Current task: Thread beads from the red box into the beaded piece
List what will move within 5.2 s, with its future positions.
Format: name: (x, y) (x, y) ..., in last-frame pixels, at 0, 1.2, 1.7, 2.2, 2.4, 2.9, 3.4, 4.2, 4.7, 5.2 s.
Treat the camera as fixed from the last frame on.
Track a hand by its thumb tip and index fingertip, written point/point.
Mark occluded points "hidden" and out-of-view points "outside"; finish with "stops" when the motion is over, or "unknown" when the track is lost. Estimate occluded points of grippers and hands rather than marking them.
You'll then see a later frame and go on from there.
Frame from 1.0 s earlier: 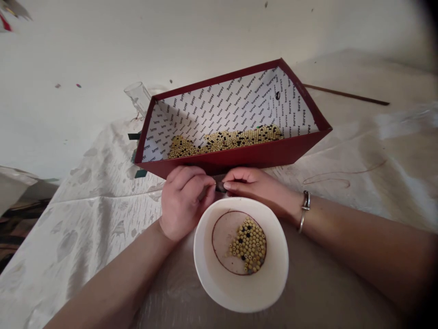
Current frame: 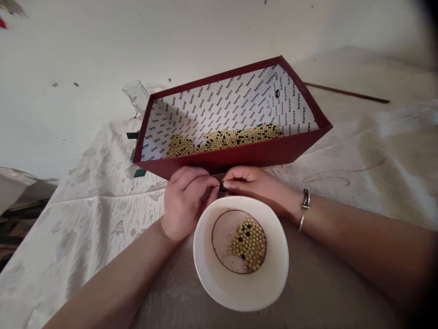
left hand: (216, 189)/(218, 184) (217, 190)/(219, 186) (217, 193)/(220, 187) (193, 201)/(196, 196) (199, 208)/(207, 202) (180, 138)/(182, 139) (187, 163)/(188, 162) (190, 143)/(190, 144) (203, 182)/(211, 173) (208, 186)/(216, 178)

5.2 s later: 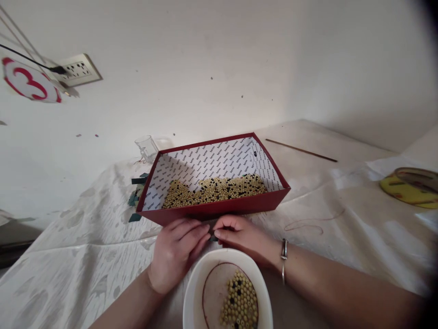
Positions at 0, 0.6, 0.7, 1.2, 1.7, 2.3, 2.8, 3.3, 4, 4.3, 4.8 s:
left hand: (204, 236)/(211, 228) (205, 236)/(209, 230) (204, 235)/(206, 231) (206, 236)/(210, 229) (206, 239)/(212, 231) (209, 240)/(207, 237) (208, 240)/(212, 235) (208, 240)/(209, 237) stops

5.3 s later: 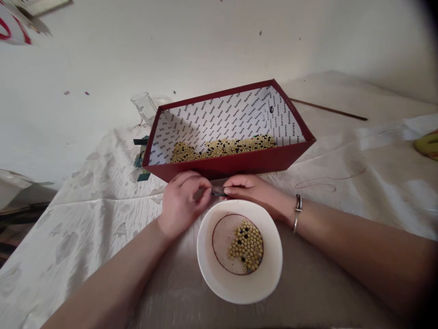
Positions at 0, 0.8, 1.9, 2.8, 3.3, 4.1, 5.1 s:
red and white paper bowl with beads: (240, 250) (240, 250) (240, 250) (240, 250) (240, 250) hidden (174, 208)
left hand: (206, 188)/(209, 188) (175, 160)/(176, 151) (198, 155)/(197, 154) (216, 193)/(223, 187) (203, 185)/(211, 185) unknown
right hand: (223, 192)/(223, 198) (221, 192)/(221, 197) (221, 190)/(223, 197) (223, 187)/(221, 191) (224, 184)/(223, 189) stops

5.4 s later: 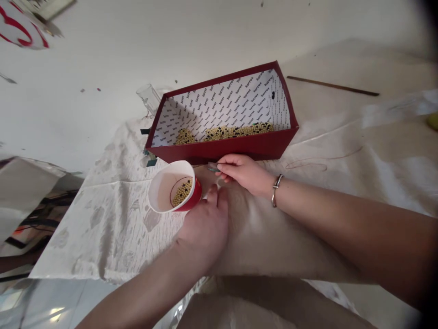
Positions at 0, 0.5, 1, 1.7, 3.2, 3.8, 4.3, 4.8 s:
small dark metal blade: (213, 167) (213, 168) (212, 167) (228, 184) (228, 188) (228, 186) (229, 186) (232, 186)
left hand: (215, 212)/(222, 191) (215, 203)/(219, 201) (235, 203)/(235, 199) (227, 194)/(233, 188) (227, 193)/(230, 192) (224, 193)/(229, 191) (224, 193)/(228, 190) (221, 191)/(227, 184)
right hand: (218, 167)/(216, 170) (218, 167)/(216, 170) (217, 168)/(215, 171) (227, 183)/(230, 192) (232, 188)/(234, 197) (233, 186)/(234, 196) stops

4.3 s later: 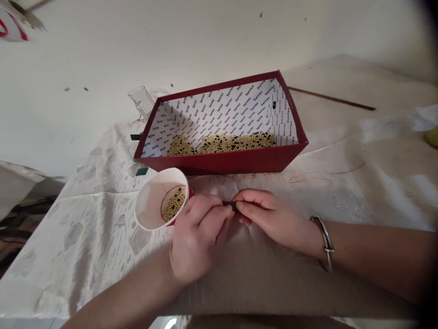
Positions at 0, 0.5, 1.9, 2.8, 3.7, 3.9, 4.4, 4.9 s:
left hand: (225, 214)/(230, 211) (222, 211)/(229, 203) (228, 213)/(230, 211) (228, 214)/(232, 210) (230, 212)/(231, 207) (228, 211)/(232, 206) (205, 223)/(207, 221) (153, 193)/(147, 183)
right hand: (237, 204)/(238, 217) (238, 204)/(238, 216) (238, 205)/(236, 215) (237, 207)/(231, 215) (238, 206)/(235, 216) (238, 204)/(235, 214) (238, 198)/(235, 208) (237, 198)/(238, 212)

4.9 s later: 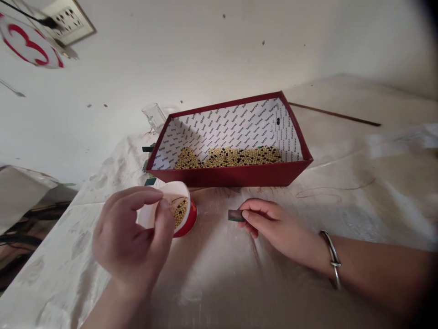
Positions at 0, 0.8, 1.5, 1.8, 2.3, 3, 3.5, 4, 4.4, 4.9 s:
red and white paper bowl with beads: (177, 208) (198, 208) (218, 244) stops
small dark metal blade: (235, 216) (237, 208) (241, 198) stops
left hand: (165, 205)/(161, 196) (208, 234)/(201, 242) (191, 213)/(195, 202) (210, 152)/(209, 153) (213, 168)/(213, 166) (214, 195)/(219, 191) (219, 199)/(224, 205) (227, 196)/(232, 187) (231, 202)/(237, 188) (230, 203)/(239, 186)
right hand: (244, 213)/(245, 227) (245, 206)/(242, 218) (250, 196)/(243, 200) (249, 196)/(243, 202) (248, 198)/(241, 204) (249, 197)/(241, 203) (248, 196)/(242, 203) (243, 197)/(234, 201) (243, 199)/(234, 205) (242, 198)/(234, 205)

